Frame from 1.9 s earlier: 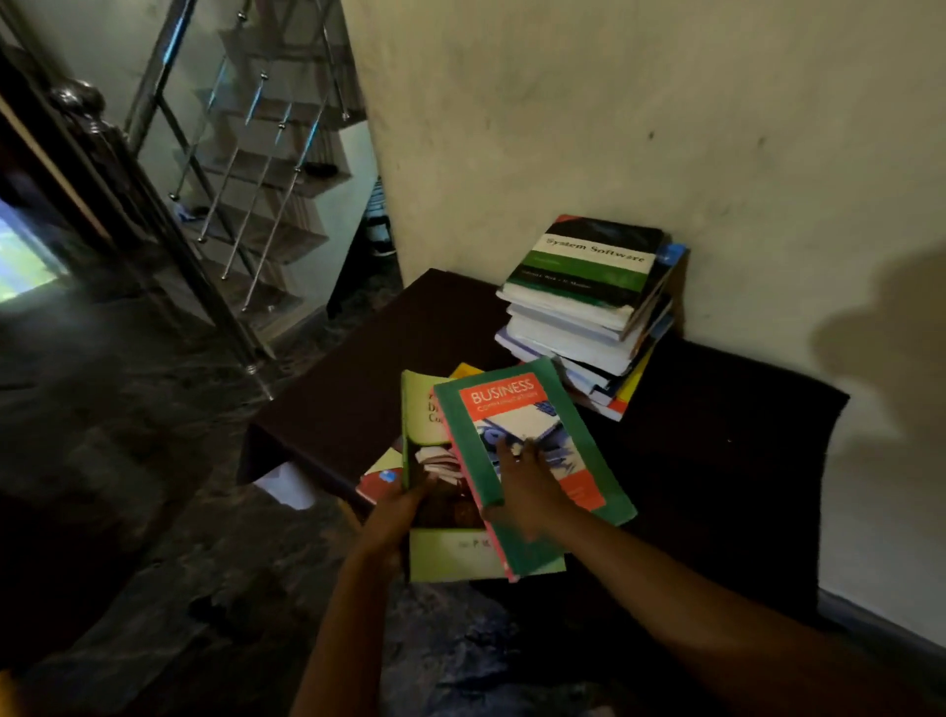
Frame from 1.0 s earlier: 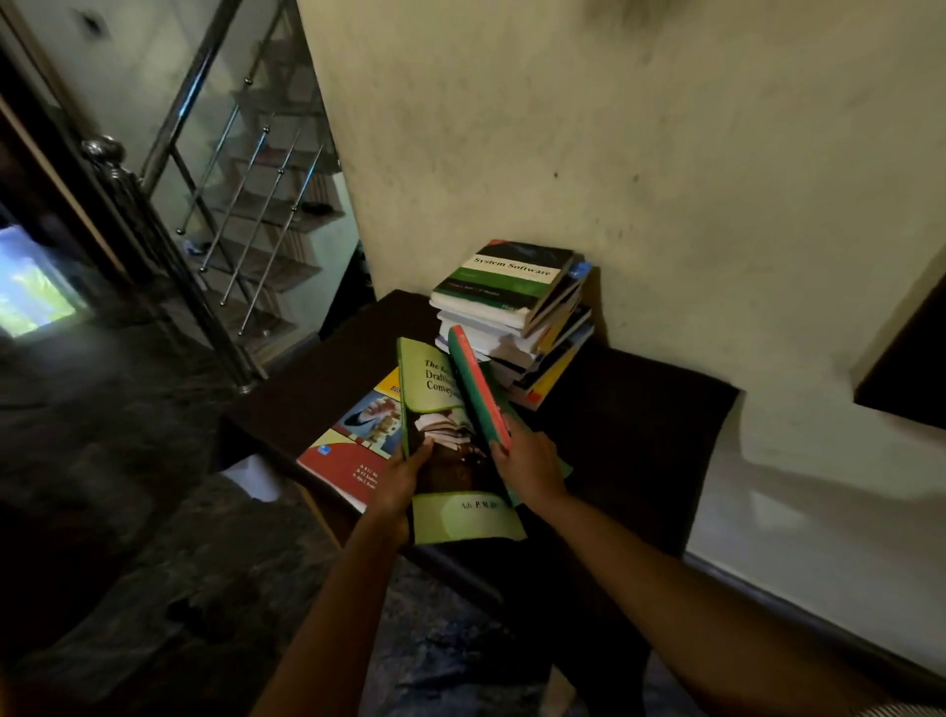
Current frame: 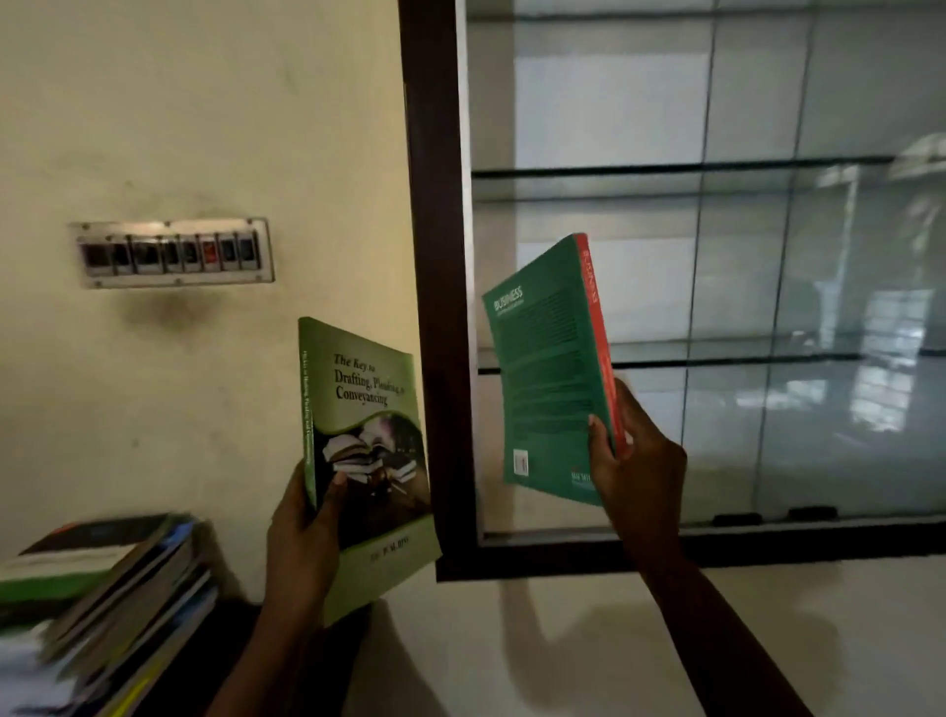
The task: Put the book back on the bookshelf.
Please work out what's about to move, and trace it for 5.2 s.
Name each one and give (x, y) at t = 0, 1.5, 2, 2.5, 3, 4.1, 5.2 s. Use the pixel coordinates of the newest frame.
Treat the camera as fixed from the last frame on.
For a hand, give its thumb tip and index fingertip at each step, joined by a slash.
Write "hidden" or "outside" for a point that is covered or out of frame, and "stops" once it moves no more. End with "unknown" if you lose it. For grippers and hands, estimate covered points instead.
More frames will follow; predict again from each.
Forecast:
green Business Communication book with red spine: (554, 373) (502, 279) (535, 259) (535, 259) (535, 259) (507, 280) (506, 286)
light green Drafting, Pleading & Conveyancing book: (367, 461) (512, 359) (575, 371) (596, 258) (590, 272) (517, 280) (527, 282)
left hand: (344, 465)/(342, 438) (465, 381)/(469, 361) (542, 397)/(541, 373) (574, 251)/(565, 238) (570, 262)/(571, 256) (497, 313)/(490, 305) (477, 434)/(473, 419)
right hand: (594, 409)/(609, 362) (495, 322)/(485, 311) (564, 357)/(552, 337) (571, 258)/(570, 239) (567, 257)/(558, 255) (509, 328)/(501, 310) (508, 445)/(488, 441)

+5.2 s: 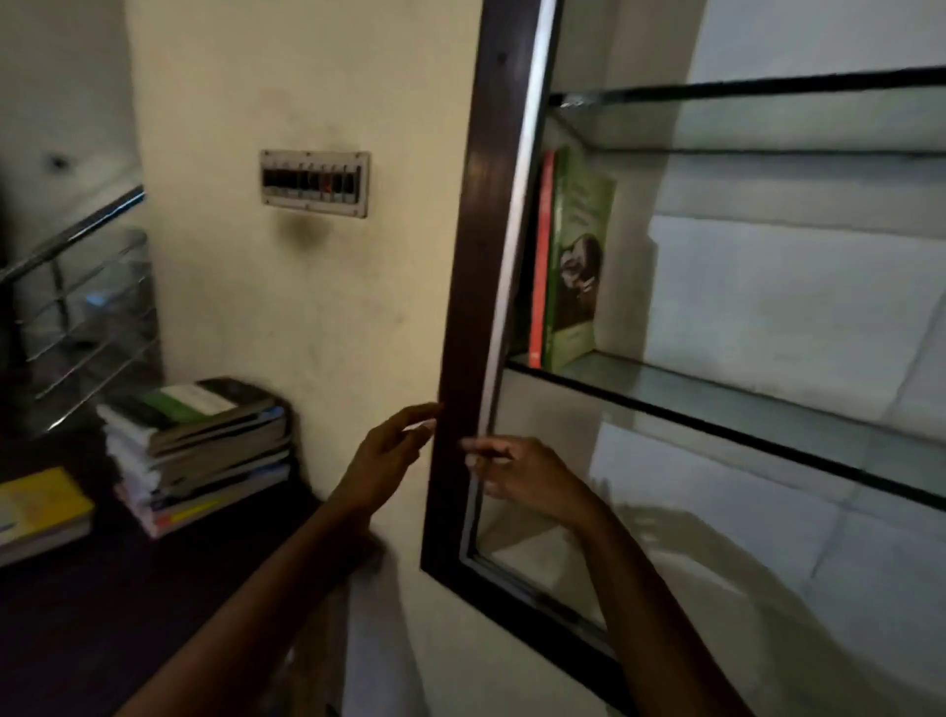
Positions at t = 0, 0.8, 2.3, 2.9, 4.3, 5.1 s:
yellow and red Business Statistics book: (33, 506) (33, 506) outside outside (667, 290) (593, 248)
thick orange Law of Crimes book: hidden outside outside outside (470, 448) (475, 365)
left hand: (424, 437)/(435, 419) outside outside outside (412, 486)/(402, 441) (450, 416)/(418, 381)
right hand: (455, 469)/(444, 452) outside outside outside (673, 333)/(694, 306) (595, 287)/(604, 267)

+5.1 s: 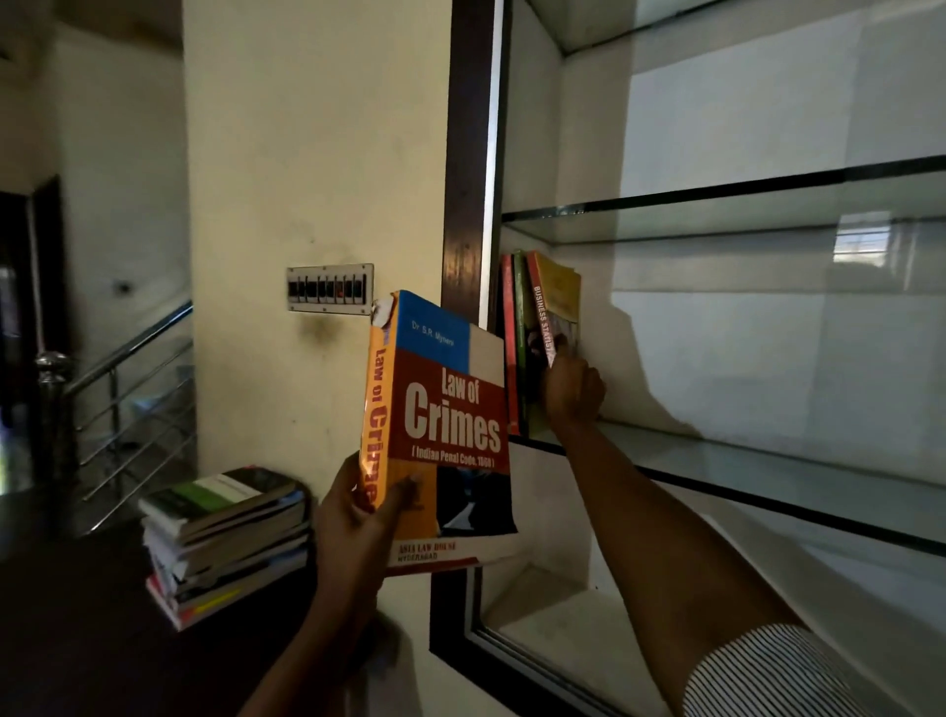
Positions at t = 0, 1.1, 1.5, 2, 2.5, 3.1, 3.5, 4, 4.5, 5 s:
yellow and red Business Statistics book: (554, 325) (537, 348) (531, 356) stops
thick orange Law of Crimes book: (439, 432) (567, 379) (622, 344) (593, 351) (582, 351) (569, 346) (561, 356) stops
left hand: (415, 475)/(390, 448) (562, 440)/(530, 401) (576, 328)/(567, 318) (587, 345)/(560, 334) (516, 371)/(515, 352) (517, 388)/(507, 368) (483, 429)/(493, 413) (152, 659)/(174, 642) outside (34, 580)/(46, 583)
right hand: (558, 358)/(566, 340) (616, 355)/(593, 371) (659, 310)/(650, 325) (611, 330)/(603, 347) (546, 399)/(573, 360) (543, 407)/(572, 362) (537, 451)/(554, 400) (264, 627)/(264, 594) (131, 553)/(124, 566) (196, 500)/(214, 529)

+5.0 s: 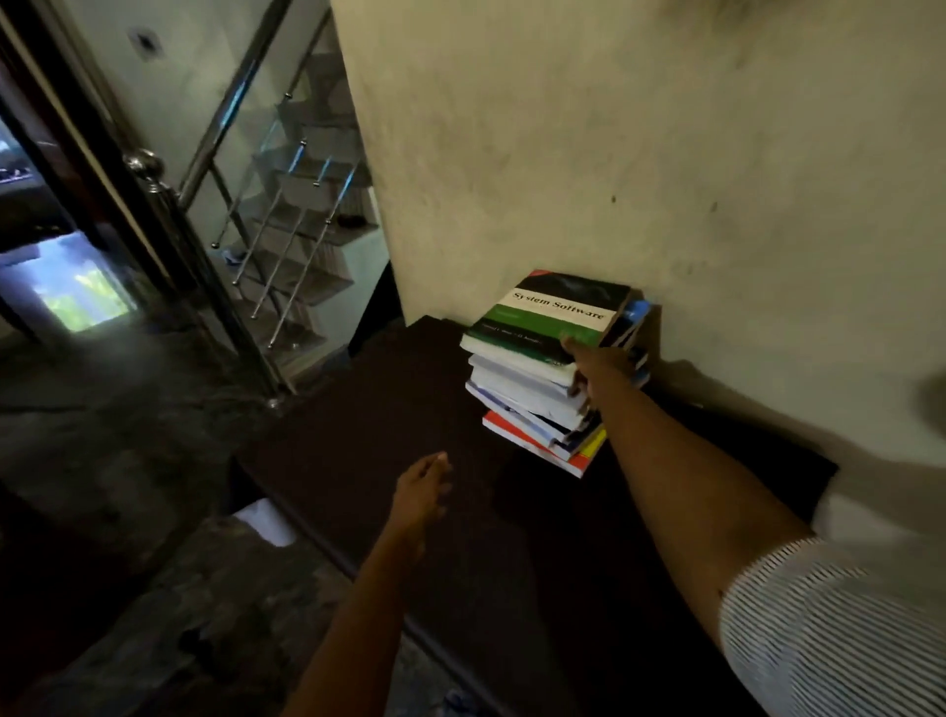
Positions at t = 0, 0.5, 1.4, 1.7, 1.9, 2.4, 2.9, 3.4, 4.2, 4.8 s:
green and black System Software book: (550, 318) (547, 322) (599, 365) (600, 376) (606, 383) (641, 422) (802, 531) hidden hidden hidden
blue Engineering Chemistry book: (636, 312) (636, 312) (569, 339) (593, 351) (597, 354) (610, 408) (671, 437) outside outside hidden
left hand: (443, 457)/(452, 457) (462, 352)/(468, 353) (508, 343)/(519, 332) (535, 332)/(512, 315) (542, 341)/(521, 319) (542, 363)/(552, 331) (624, 420)/(629, 355) outside unknown
right hand: (562, 334)/(588, 368) (570, 341)/(589, 358) (575, 349)/(605, 361) (585, 368)/(612, 370) (587, 374)/(616, 376) (628, 430)/(678, 422) (834, 586)/(943, 552) unknown

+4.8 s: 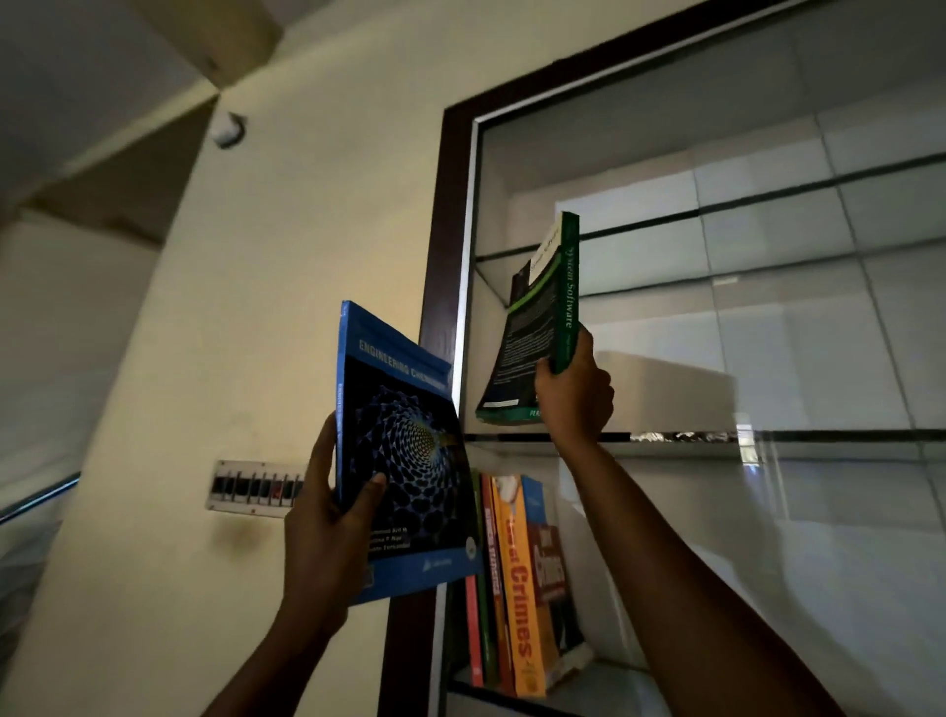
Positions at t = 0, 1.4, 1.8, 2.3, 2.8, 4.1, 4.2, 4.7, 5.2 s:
green and black System Software book: (535, 325) (480, 360) (480, 360) (480, 360) (480, 360) (480, 360) (480, 360) (480, 360) hidden
blue Engineering Chemistry book: (406, 451) (406, 436) (529, 387) (555, 289) (510, 339) (491, 360) (492, 362) (497, 378) hidden
left hand: (381, 474)/(337, 405) (415, 463)/(373, 406) (534, 472)/(510, 411) (554, 387)/(535, 343) (520, 392)/(508, 370) (458, 437)/(439, 398) (456, 434)/(442, 397) (354, 636)/(367, 609) outside
right hand: (547, 354)/(578, 322) (429, 405)/(430, 387) (512, 377)/(524, 367) (547, 273)/(558, 269) (501, 345)/(517, 350) (480, 392)/(493, 374) (481, 400)/(493, 392) (400, 568)/(388, 558) outside

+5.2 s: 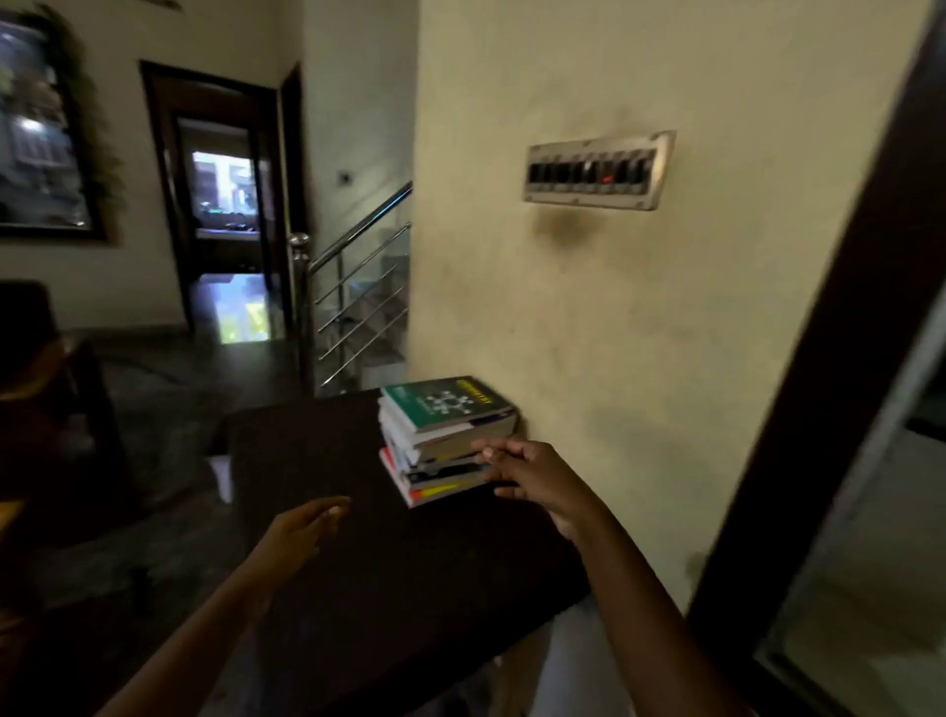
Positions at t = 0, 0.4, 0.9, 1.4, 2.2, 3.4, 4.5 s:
green Chemistry Lab Manual book: (446, 402) (446, 402) (432, 399) (443, 424) (462, 422) outside outside
white and navy Discrete Mathematical Structure book: hidden hidden (453, 423) (453, 423) (438, 413) (423, 553) outside
left hand: (330, 517)/(344, 507) (218, 496)/(232, 486) (297, 416)/(308, 415) (352, 396)/(362, 397) (417, 395)/(426, 395) (357, 535)/(396, 518) (849, 249)/(788, 171)
right hand: (485, 452)/(471, 448) (323, 445)/(331, 441) (368, 399)/(403, 382) (380, 401)/(428, 397) (412, 403)/(431, 399) outside unknown

